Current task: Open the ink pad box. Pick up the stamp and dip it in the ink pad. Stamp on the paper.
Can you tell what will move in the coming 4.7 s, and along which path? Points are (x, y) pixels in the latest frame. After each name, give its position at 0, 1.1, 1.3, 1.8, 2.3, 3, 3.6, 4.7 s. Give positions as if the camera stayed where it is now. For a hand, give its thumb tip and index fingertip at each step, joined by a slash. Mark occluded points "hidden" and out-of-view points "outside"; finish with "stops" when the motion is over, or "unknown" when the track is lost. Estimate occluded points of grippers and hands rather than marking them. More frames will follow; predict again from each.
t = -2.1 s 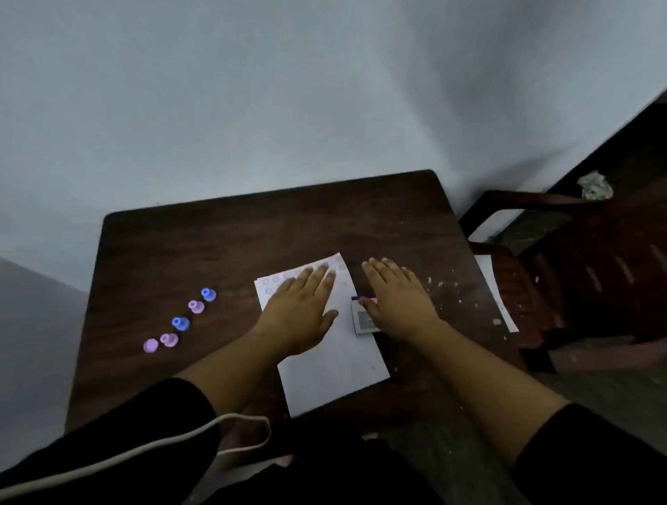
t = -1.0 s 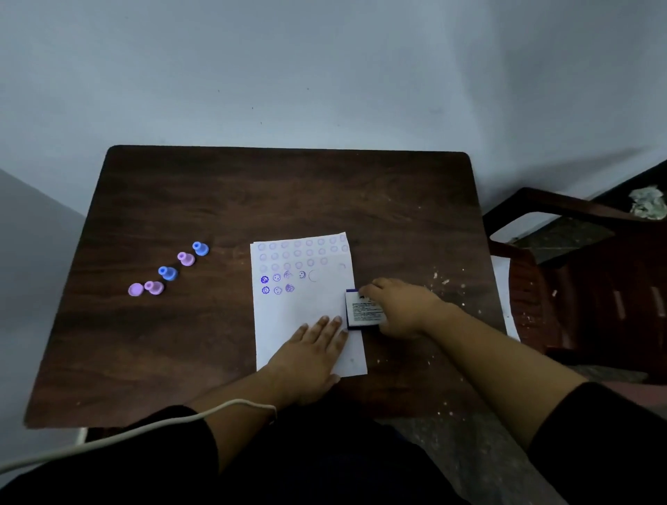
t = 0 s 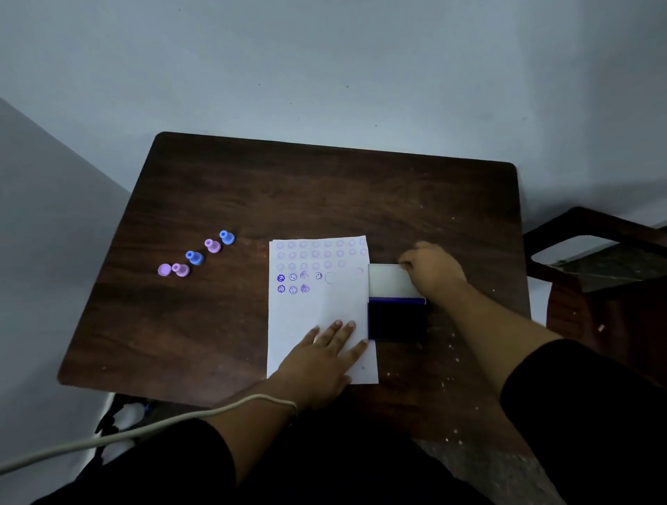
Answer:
ink pad box with hinged lid: (397, 302) (366, 283) stops
blue stamp: (227, 237) (227, 237) (227, 237) (244, 241) (384, 290) (379, 310) (375, 309) (320, 285)
left hand: (350, 373)/(366, 336) (270, 327)/(275, 292) (270, 330)/(274, 296) (268, 330)/(274, 295) (274, 331)/(278, 288) stops
right hand: (408, 263)/(401, 267) (239, 247)/(239, 240) (227, 236)/(220, 223) (242, 241)/(243, 240) (381, 294)/(382, 290) (378, 308)/(380, 308) (377, 315)/(375, 310) (316, 280)/(322, 283)

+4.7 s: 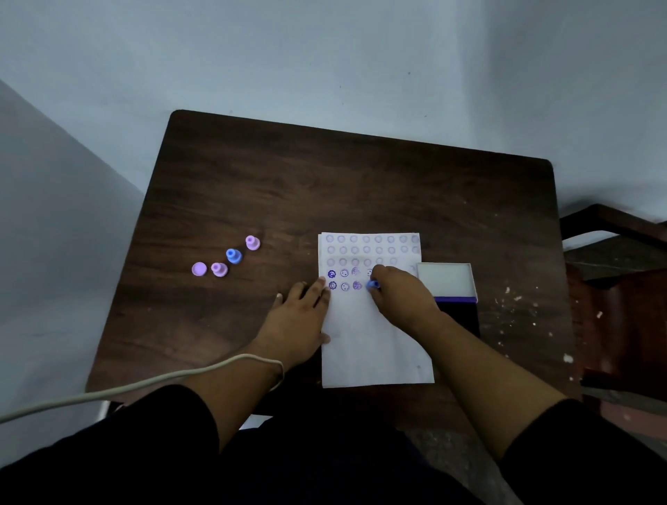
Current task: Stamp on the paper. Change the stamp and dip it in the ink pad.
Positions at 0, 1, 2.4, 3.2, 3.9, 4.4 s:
blue stamp: (372, 285) (371, 284) (438, 233) stops
pink stamp: (252, 243) (252, 243) (252, 243) (252, 243) (252, 243) (331, 240)
right hand: (371, 280)/(375, 283) (371, 279)/(376, 281) (439, 234)/(442, 232) (354, 220)/(354, 196) (253, 243)/(252, 239) (324, 243)/(332, 242)

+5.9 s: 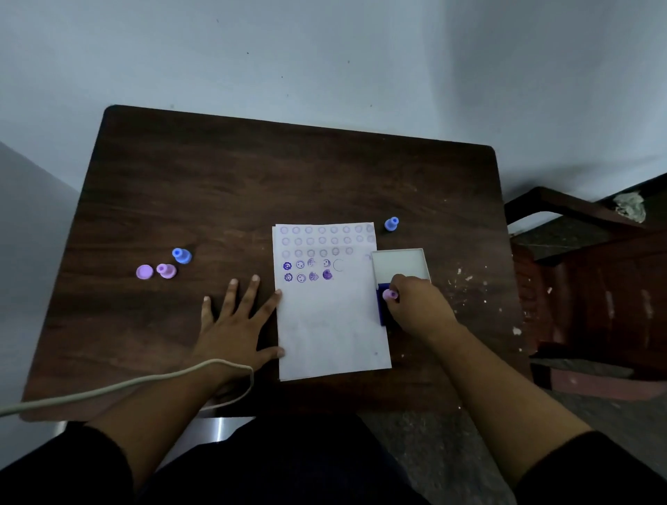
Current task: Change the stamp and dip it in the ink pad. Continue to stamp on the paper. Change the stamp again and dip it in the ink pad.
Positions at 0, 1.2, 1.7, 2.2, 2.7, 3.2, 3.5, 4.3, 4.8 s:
pink stamp: (390, 295) (383, 283) (336, 275) (333, 274) (333, 274) (358, 261) (385, 219) (377, 215) (377, 216)
right hand: (389, 289)/(394, 296) (382, 279)/(386, 290) (333, 273)/(340, 275) (333, 272)/(339, 274) (333, 271)/(338, 273) (358, 256)/(360, 265) (382, 216)/(386, 216) (378, 211)/(384, 213) (252, 230)/(248, 218)

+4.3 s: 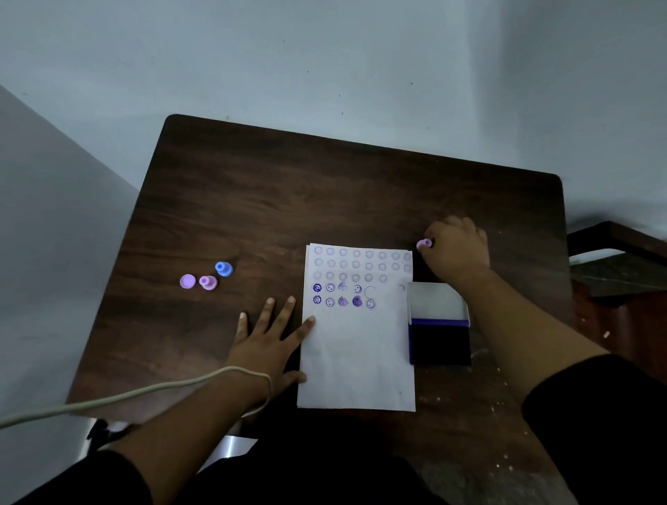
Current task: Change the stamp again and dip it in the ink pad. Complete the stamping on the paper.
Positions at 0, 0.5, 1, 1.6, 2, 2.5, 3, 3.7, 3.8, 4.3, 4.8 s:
blue stamp: (223, 269) (223, 269) (220, 267) (361, 253) (434, 309) (403, 329) (440, 322) (446, 328) (446, 330) (438, 336) (434, 336)
right hand: (426, 240)/(432, 243) (295, 251)/(292, 238) (220, 270)/(212, 259) (356, 257)/(362, 254) (429, 309)/(436, 308) (404, 328)/(405, 326) (438, 324)/(441, 324) (445, 329)/(454, 332) (445, 330)/(454, 332) (444, 341)/(445, 334) (439, 350)/(436, 336)

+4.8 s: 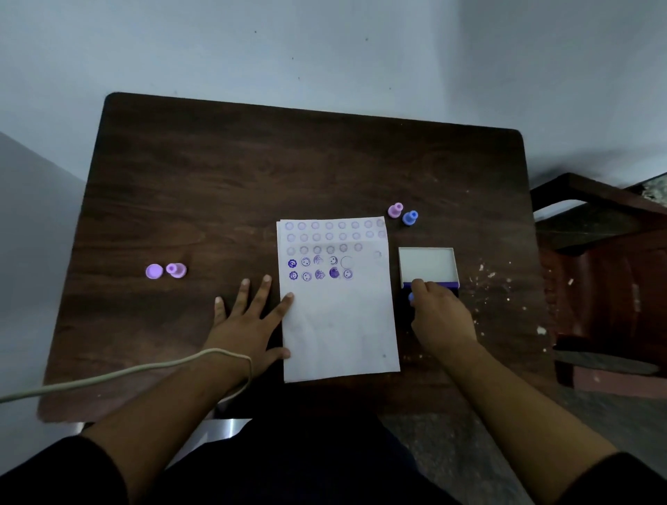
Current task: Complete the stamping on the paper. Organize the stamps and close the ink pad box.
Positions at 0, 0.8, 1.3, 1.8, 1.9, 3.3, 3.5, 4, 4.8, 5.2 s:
blue stamp: (412, 298) (384, 277) (378, 274) (357, 287) (349, 293) (366, 296) (370, 297) (369, 301) (365, 311) (357, 299)
round blue stamp cap: hidden hidden (374, 272) (355, 285) (343, 292) (234, 223) (230, 224) (211, 227) stops
left hand: (290, 350)/(289, 290) (290, 350)/(289, 291) (290, 350)/(289, 290) (289, 346)/(290, 293) (288, 330)/(289, 289) (239, 229)/(233, 207) (232, 230)/(228, 209) (211, 233)/(210, 221) (306, 309)/(305, 296) (288, 335)/(285, 289)
right hand: (417, 310)/(414, 297) (379, 281)/(382, 274) (384, 274)/(366, 268) (364, 289)/(344, 283) (357, 294)/(345, 288) (377, 302)/(363, 291) (380, 304)/(370, 291) (378, 309)/(371, 295) (362, 302)/(338, 309) (361, 292)/(336, 303)

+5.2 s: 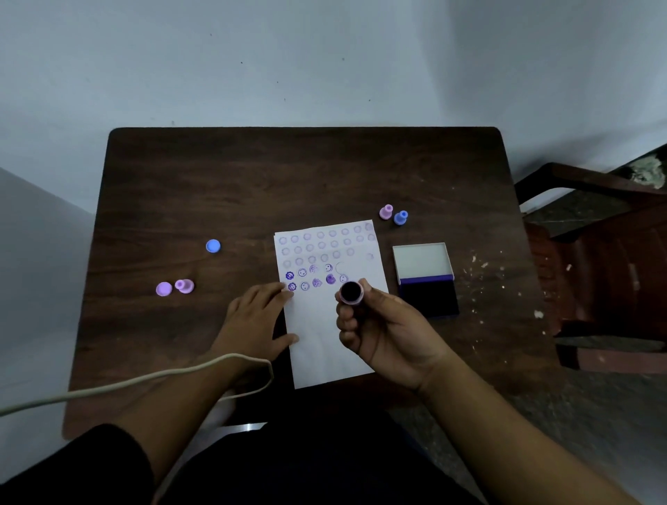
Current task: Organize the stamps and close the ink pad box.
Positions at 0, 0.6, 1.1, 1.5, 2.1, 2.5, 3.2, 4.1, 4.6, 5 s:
blue stamp: (352, 293) (416, 286) (414, 292) (412, 291) (400, 274) (359, 277) (356, 276) (356, 277) (398, 273) (421, 248)
right hand: (355, 286)/(334, 298) (412, 286)/(417, 286) (416, 290)/(421, 291) (414, 290)/(419, 288) (398, 272)/(404, 275) (356, 275)/(364, 277) (354, 280)/(365, 272) (354, 277)/(364, 276) (397, 278)/(398, 274) (425, 249)/(424, 243)

